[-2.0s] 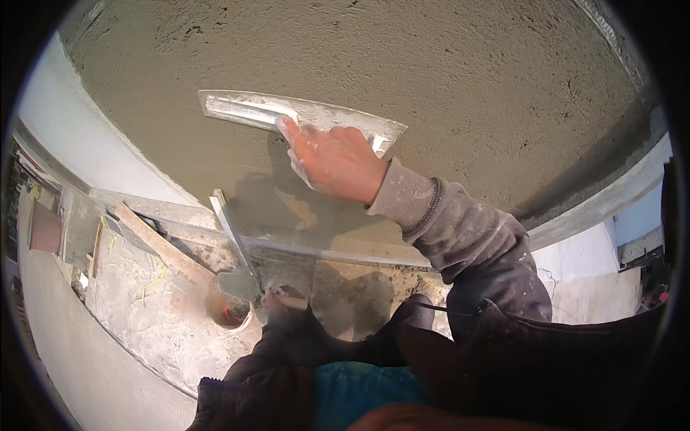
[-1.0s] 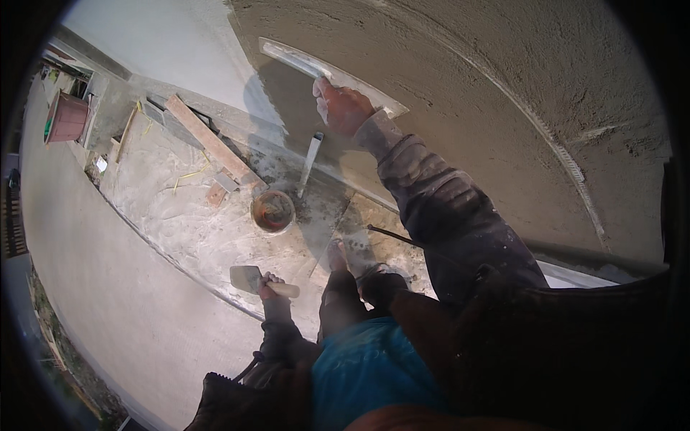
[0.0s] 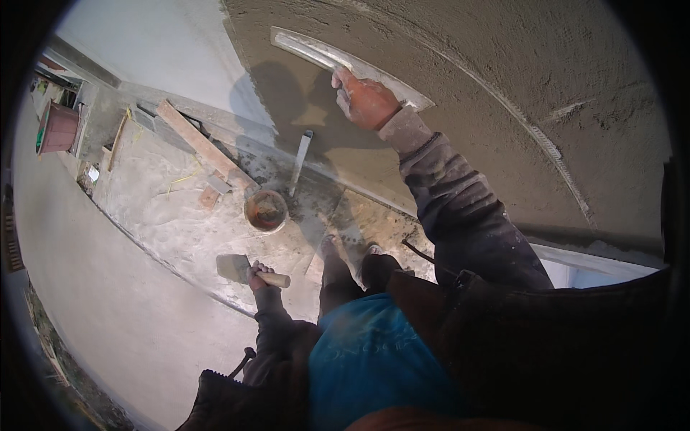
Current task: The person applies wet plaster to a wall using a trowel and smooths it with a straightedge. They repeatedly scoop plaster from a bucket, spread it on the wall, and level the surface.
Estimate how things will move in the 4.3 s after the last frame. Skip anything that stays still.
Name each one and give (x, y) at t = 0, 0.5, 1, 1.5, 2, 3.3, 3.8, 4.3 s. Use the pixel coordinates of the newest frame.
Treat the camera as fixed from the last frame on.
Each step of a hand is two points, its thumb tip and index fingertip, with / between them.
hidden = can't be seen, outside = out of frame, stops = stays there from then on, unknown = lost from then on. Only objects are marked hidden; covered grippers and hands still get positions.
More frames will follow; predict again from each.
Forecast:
long metal plastering float: (351, 68) (394, 96) (446, 120) (515, 149) (512, 174) (475, 173) (398, 152) (314, 119)
wooden-handled trowel: (248, 273) (255, 284) (268, 277) (271, 285) (274, 281) (277, 341) (260, 341) (219, 304)
left hand: (247, 264)/(256, 262) (258, 277)/(261, 274) (274, 271)/(277, 269) (274, 277)/(279, 274) (282, 273)/(284, 271) (280, 333)/(280, 331) (262, 334)/(262, 331) (223, 299)/(225, 299)
right hand: (344, 99)/(339, 84) (391, 126)/(388, 113) (439, 148)/(442, 136) (512, 180)/(517, 170) (508, 195)/(513, 186) (473, 193)/(475, 182) (393, 171)/(392, 158) (309, 138)/(310, 127)

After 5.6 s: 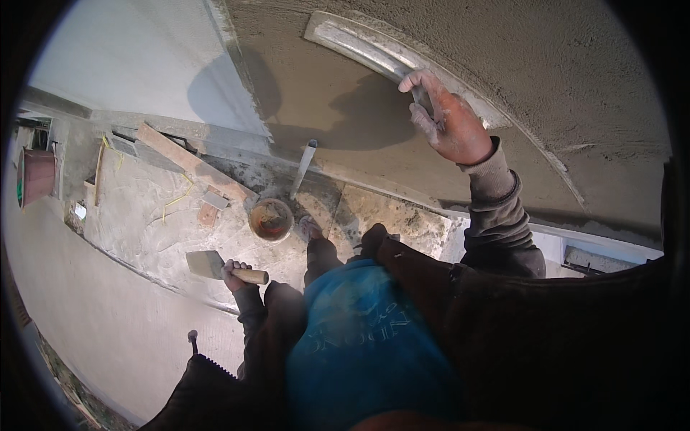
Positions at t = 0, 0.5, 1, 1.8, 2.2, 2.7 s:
long metal plastering float: (410, 65) outside hidden hidden hidden hidden
wooden-handled trowel: (223, 269) (224, 262) (208, 243) (181, 234) (184, 201) (191, 202)
left hand: (226, 262)/(230, 266) (228, 253)/(232, 255) (217, 235)/(220, 235) (193, 221)/(198, 223) (197, 201)/(202, 205) (202, 188)/(207, 194)
right hand: (407, 109)/(398, 81) (413, 27)/outside outside unknown

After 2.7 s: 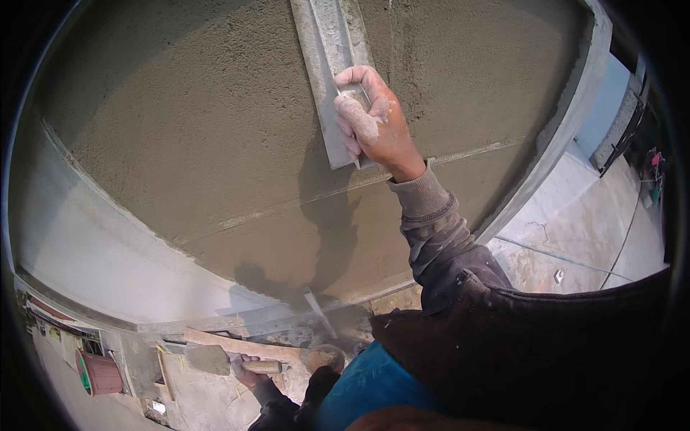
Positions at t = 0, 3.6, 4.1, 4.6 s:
long metal plastering float: (336, 56) (559, 55) (520, 49) (531, 73)
right hand: (321, 99)/(323, 78) (547, 49)/(550, 37) (524, 56)/(528, 42) (529, 77)/(532, 65)

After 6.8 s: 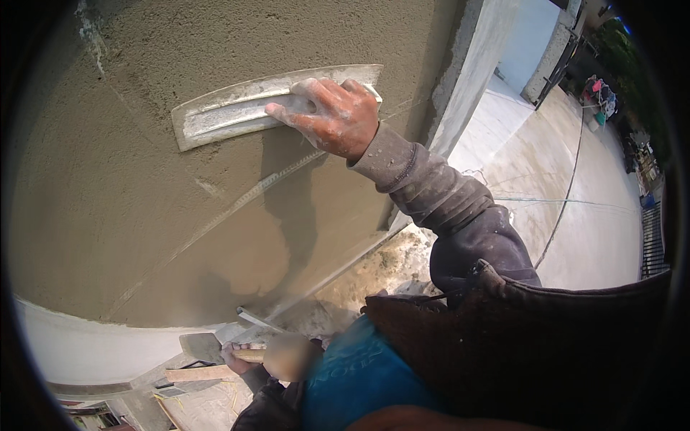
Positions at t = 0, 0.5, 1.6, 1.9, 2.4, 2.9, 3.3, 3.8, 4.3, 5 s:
long metal plastering float: (276, 102) (436, 35) (414, 31) (458, 3) (443, 49) (429, 78) (366, 116) (347, 110) (375, 114) (296, 114)
wooden-handled trowel: (220, 350) (224, 360) (226, 355) (224, 356) (227, 361) (224, 361) (211, 360) (193, 365) (199, 362) (210, 372)
left hand: (225, 342)/(230, 347) (229, 349)/(233, 353) (229, 347)/(234, 351) (229, 343)/(233, 347) (230, 354)/(234, 358) (225, 355)/(229, 358) (213, 351)/(218, 357) (194, 359)/(199, 364) (199, 355)/(204, 360) (210, 366)/(215, 368)
right hand: (307, 100)/(278, 96) (430, 41)/(432, 25) (418, 36)/(421, 21) outside (450, 14)/(452, 9) (424, 75)/(429, 67) (359, 128)/(375, 108) (353, 116)/(370, 102) (393, 107)/(398, 96) (294, 129)/(283, 108)

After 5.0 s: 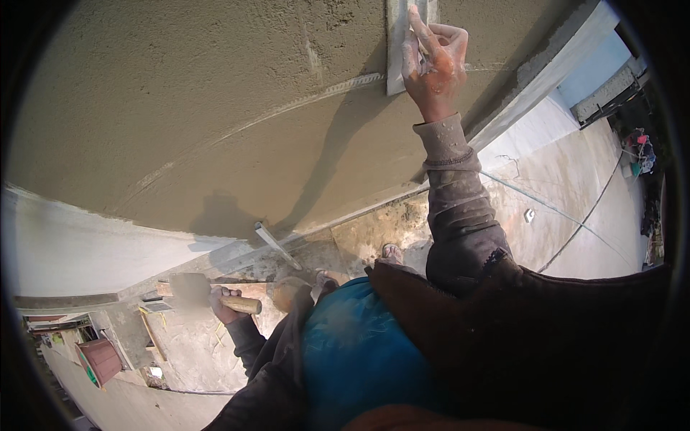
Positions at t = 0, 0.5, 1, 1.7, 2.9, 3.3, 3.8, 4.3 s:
long metal plastering float: (412, 24) (368, 63) (243, 251) (220, 268) (253, 297) (289, 359) (270, 362) (280, 350)
wooden-handled trowel: (210, 296) (209, 304) (230, 301) (221, 298) (432, 299) (424, 272) (339, 280) (322, 294)
left hand: (212, 289)/(217, 292) (213, 298)/(218, 299) (237, 297)/(250, 288) (238, 298)/(248, 284) (270, 298)/(265, 299) (300, 353)/(303, 356) (291, 350)/(291, 356) (294, 336)/(287, 336)
right hand: (402, 37)/(402, 13) (372, 91)/(357, 74) (253, 263)/(247, 258) (242, 305)/(233, 283) (432, 304)/(435, 312) (431, 289)/(433, 280) (358, 294)/(355, 286) (347, 301)/(343, 291)

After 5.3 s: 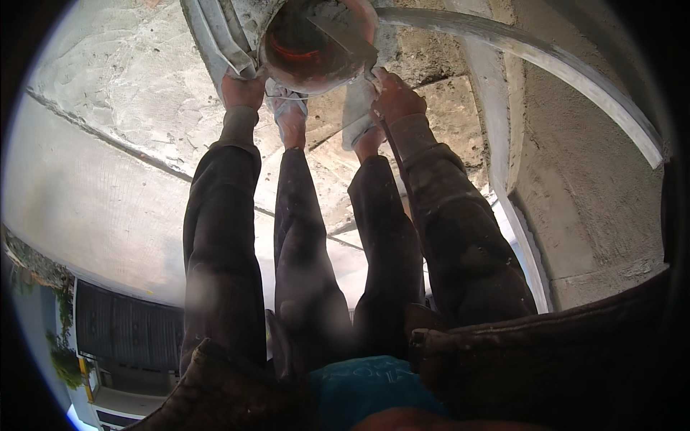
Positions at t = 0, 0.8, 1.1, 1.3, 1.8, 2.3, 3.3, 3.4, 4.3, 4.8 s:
long metal plastering float: (219, 38) (209, 23) (149, 121) (105, 190) (65, 338) hidden hidden hidden hidden hidden
wooden-handled trowel: (358, 52) (376, 44) (484, 216) (596, 368) hidden hidden (560, 349) (559, 345) (572, 327) (572, 326)
left hand: (267, 64)/(255, 56) (246, 55)/(234, 46) (201, 120)/(195, 119) (149, 195)/(131, 170) (135, 377)/(94, 304) outside/(80, 372) unknown
right hand: (368, 88)/(378, 70) (384, 71)/(396, 57) (484, 229)/(509, 218) (574, 372)/(592, 372) unknown

